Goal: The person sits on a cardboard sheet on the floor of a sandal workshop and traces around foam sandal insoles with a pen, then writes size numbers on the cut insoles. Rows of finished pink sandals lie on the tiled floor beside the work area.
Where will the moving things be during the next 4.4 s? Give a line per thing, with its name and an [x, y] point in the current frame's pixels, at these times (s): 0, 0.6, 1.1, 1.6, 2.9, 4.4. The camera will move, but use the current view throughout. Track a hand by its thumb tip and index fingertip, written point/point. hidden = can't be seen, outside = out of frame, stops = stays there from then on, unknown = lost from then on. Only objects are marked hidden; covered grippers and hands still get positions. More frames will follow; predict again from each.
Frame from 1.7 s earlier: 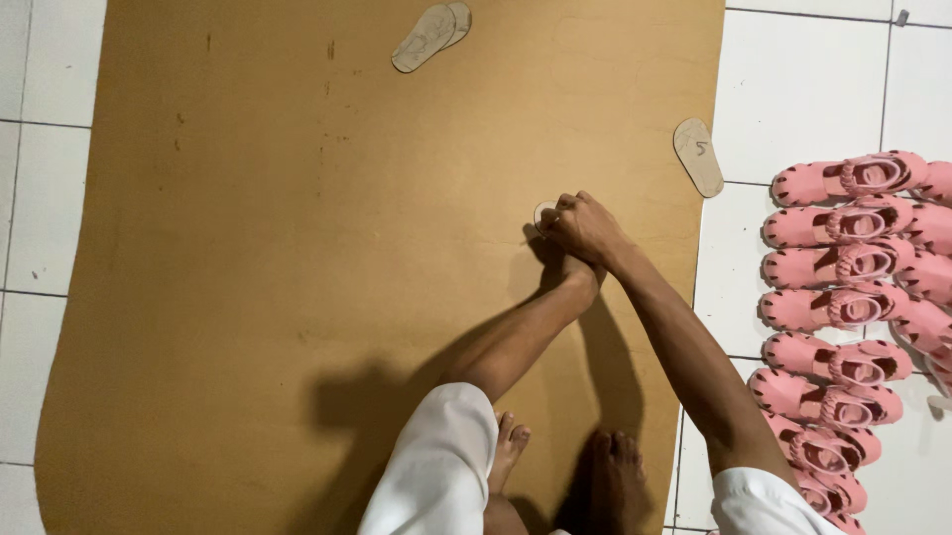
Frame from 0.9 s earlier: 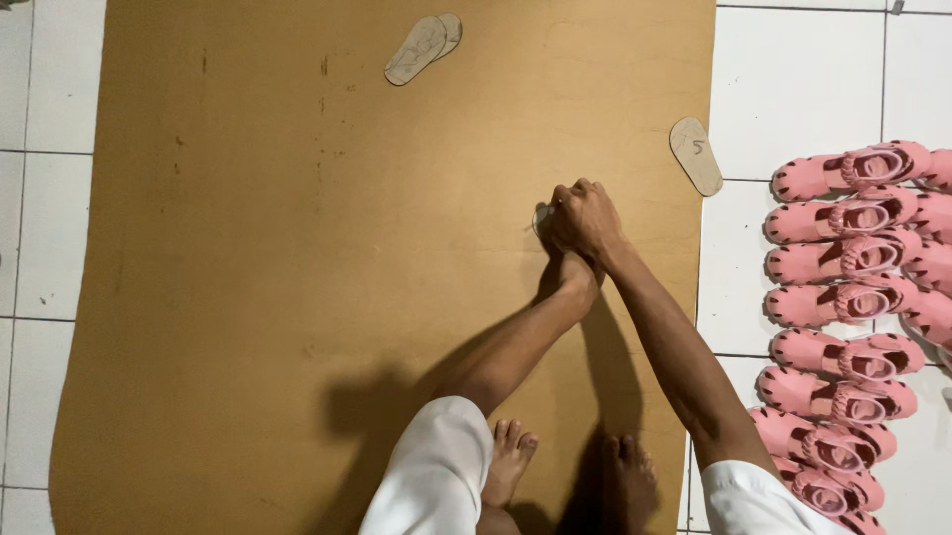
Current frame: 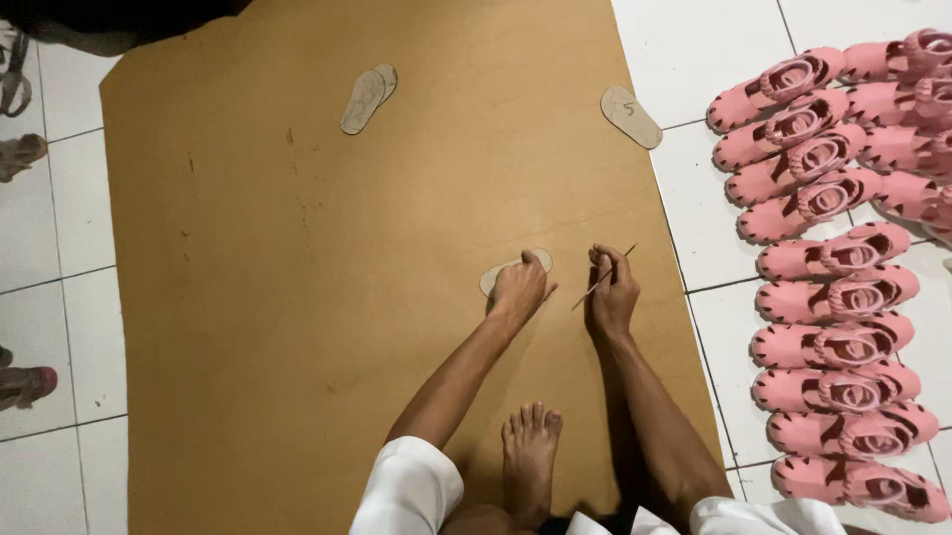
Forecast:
beige insole template: [515, 272] [542, 257] [544, 253] [542, 245] stops
thin pen: [604, 276] [615, 297] [608, 269] [609, 260] stops
left hand: [548, 279]/[522, 254] [525, 268]/[511, 268] [550, 300]/[538, 267] [549, 295]/[537, 259] [544, 293]/[532, 255] [545, 291]/[534, 252]
right hand: [606, 257]/[597, 251] [610, 275]/[609, 268] [568, 269]/[601, 267] [571, 257]/[603, 259] stops

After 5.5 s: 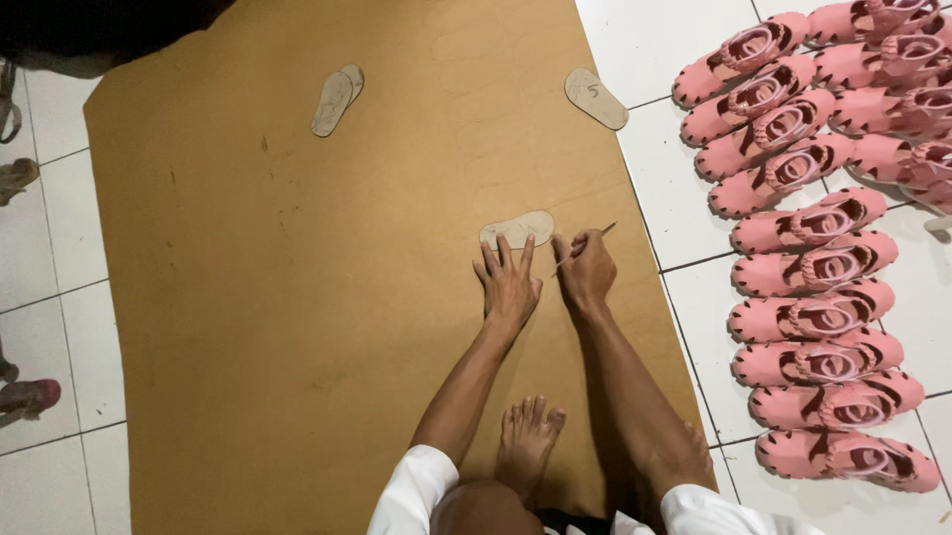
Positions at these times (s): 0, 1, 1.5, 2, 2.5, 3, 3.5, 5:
beige insole template: [516, 230] [501, 236] [508, 235] [536, 231] [537, 228] [538, 231] [515, 236] [549, 225]
thin pen: [583, 248] [517, 217] [523, 228] [528, 239] [534, 251] [560, 244] [521, 236] [491, 240]
left hand: [536, 282]/[529, 237] [539, 277]/[520, 263] [535, 271]/[526, 255] [525, 245]/[527, 244] [520, 234]/[514, 242] [522, 241]/[522, 244] [548, 254]/[543, 248] [554, 255]/[545, 229]
right hand: [557, 238]/[578, 242] [505, 215]/[510, 212] [513, 213]/[521, 208] [557, 217]/[563, 217] [532, 251]/[538, 248] [541, 242]/[548, 242] [521, 247]/[518, 239] [490, 231]/[493, 223]

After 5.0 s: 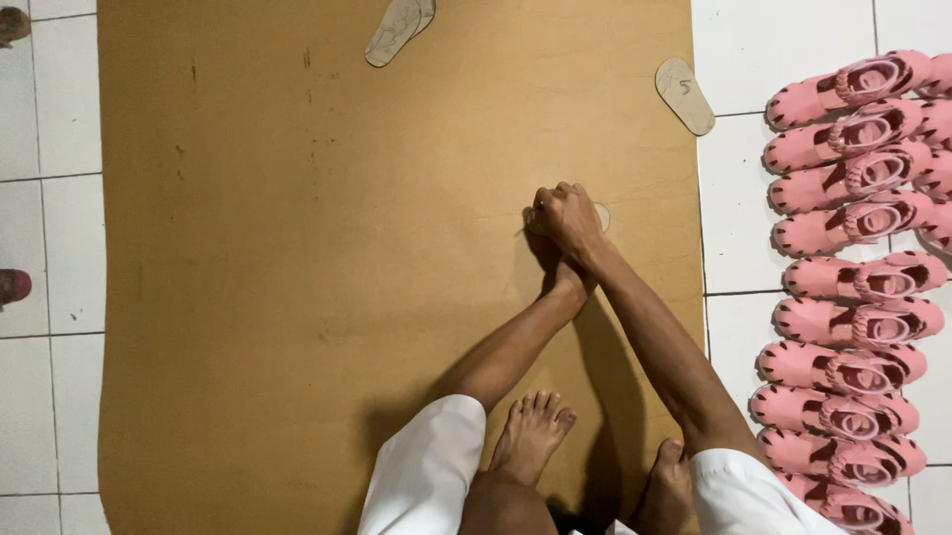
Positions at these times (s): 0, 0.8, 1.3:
beige insole template: [592, 217] [549, 316] [558, 294]
thin pen: [533, 220] [586, 284] [621, 327]
left hand: [590, 249]/[586, 219] [553, 338]/[550, 320] [547, 297]/[545, 286]
right hand: [534, 209]/[540, 203] [708, 321]/[693, 307] [625, 342]/[635, 332]

